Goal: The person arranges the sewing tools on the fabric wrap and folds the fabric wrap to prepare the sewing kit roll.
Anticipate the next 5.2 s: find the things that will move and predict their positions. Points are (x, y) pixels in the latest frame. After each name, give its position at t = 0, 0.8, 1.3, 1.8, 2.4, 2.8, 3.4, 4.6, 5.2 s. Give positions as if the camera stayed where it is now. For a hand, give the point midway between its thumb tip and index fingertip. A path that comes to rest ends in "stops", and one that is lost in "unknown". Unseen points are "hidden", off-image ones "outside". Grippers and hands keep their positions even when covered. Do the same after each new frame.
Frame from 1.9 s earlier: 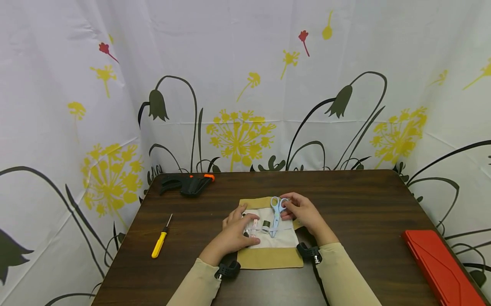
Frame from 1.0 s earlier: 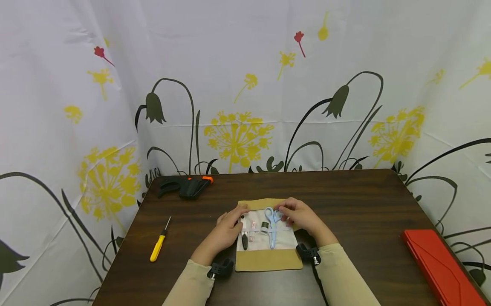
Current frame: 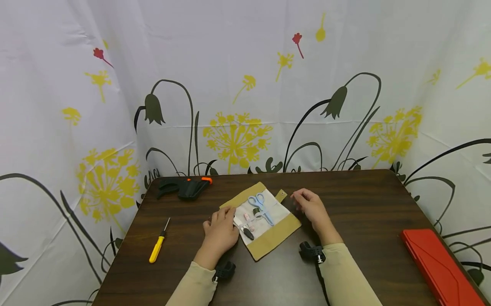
tan fabric wrap with white lining: (260, 220) (262, 213) (263, 211) (263, 209) (261, 206) (259, 207) (260, 209) (266, 222) (266, 223)
light blue scissors: (262, 208) (258, 203) (257, 202) (257, 201) (254, 204) (252, 206) hidden hidden hidden
left hand: (226, 216) (231, 224) (231, 226) (232, 220) (227, 215) (230, 212) (229, 212) (228, 219) (228, 214)
right hand: (282, 196) (274, 208) (275, 206) (273, 207) (271, 218) (272, 209) (273, 211) stops

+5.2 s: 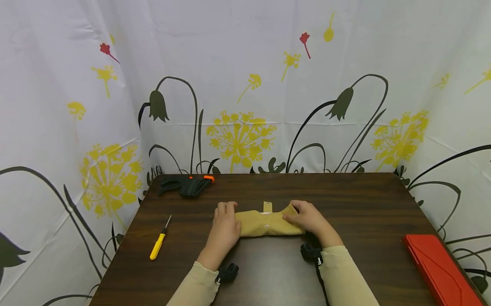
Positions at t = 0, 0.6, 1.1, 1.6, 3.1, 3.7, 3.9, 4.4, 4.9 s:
left hand: (230, 213) (257, 225) (255, 224) (253, 225) (250, 226) (250, 227) (251, 229) (250, 228) (240, 216)
right hand: (277, 215) (279, 196) (266, 200) (257, 211) (257, 222) (256, 227) (256, 227) (256, 226) (266, 211)

